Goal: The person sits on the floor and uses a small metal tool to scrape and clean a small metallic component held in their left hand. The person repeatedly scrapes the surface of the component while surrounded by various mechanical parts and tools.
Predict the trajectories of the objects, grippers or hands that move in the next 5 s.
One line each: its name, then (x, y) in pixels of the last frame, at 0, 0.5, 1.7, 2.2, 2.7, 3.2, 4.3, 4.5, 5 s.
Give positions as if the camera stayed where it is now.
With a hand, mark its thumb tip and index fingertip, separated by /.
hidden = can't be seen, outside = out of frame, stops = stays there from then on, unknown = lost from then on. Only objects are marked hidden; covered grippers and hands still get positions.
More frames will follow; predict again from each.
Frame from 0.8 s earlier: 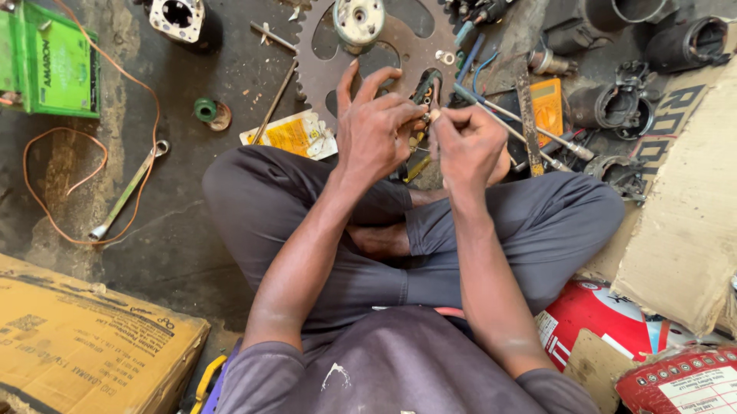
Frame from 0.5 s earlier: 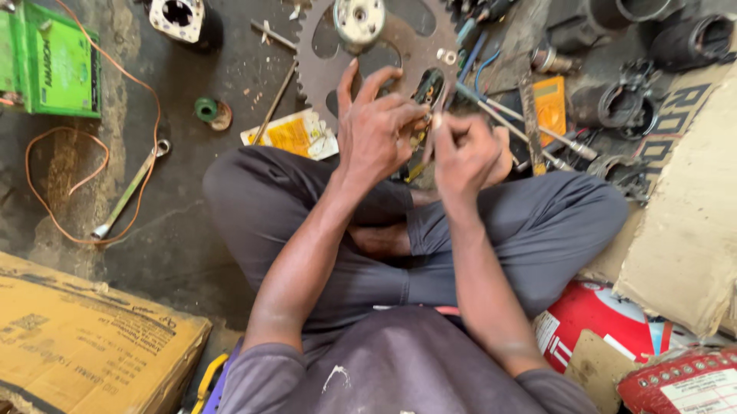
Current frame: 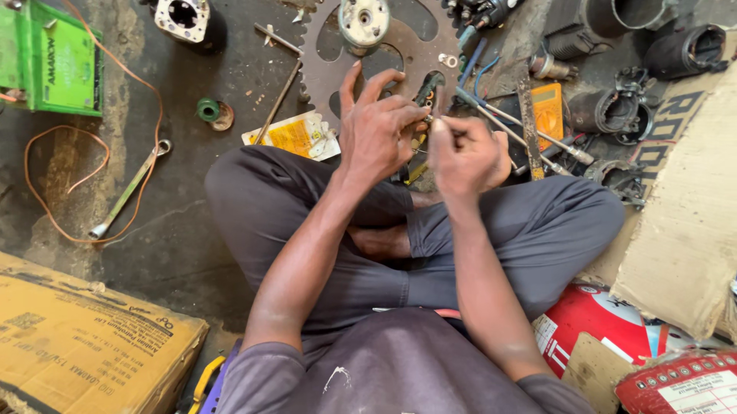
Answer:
thin flat metal scraping file: (438, 112) (446, 104) (451, 108) (442, 114) (451, 109) (450, 106) (450, 112) (453, 102) (444, 113)
left hand: (418, 123)/(427, 110) (415, 125)/(429, 112) (424, 124)/(427, 116) (418, 121)/(430, 111) (417, 118)/(433, 109) (421, 128)/(432, 118) (419, 126)/(433, 116) (420, 125)/(433, 115) (429, 123)/(442, 88)

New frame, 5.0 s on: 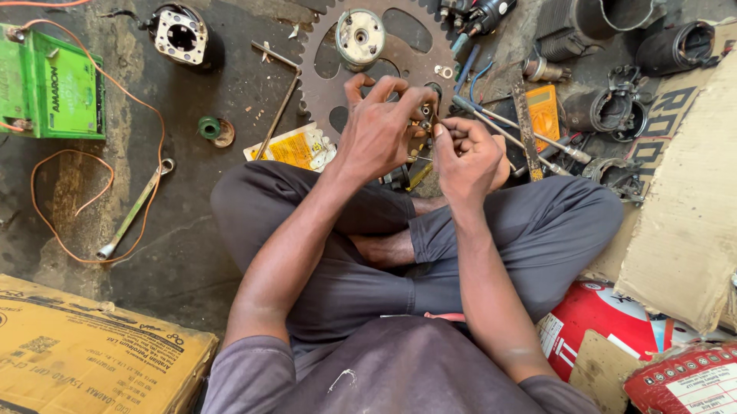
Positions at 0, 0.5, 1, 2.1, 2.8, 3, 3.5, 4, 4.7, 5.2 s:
thin flat metal scraping file: (435, 117) (442, 124) (447, 110) (433, 118) (440, 126) (445, 108) (436, 132) (435, 120) (453, 115) (431, 108)
left hand: (421, 128)/(431, 94) (414, 126)/(424, 99) (415, 128)/(421, 100) (413, 130)/(420, 107) (416, 131)/(417, 113) (409, 131)/(418, 107) stops
right hand: (438, 128)/(441, 124) (439, 123)/(442, 118) (450, 118)/(449, 115) (440, 127)/(442, 117) (436, 126)/(436, 116) (448, 121)/(447, 115) (440, 126)/(442, 114) (438, 122)/(442, 117) (456, 114)/(453, 108) (438, 128)/(441, 122)

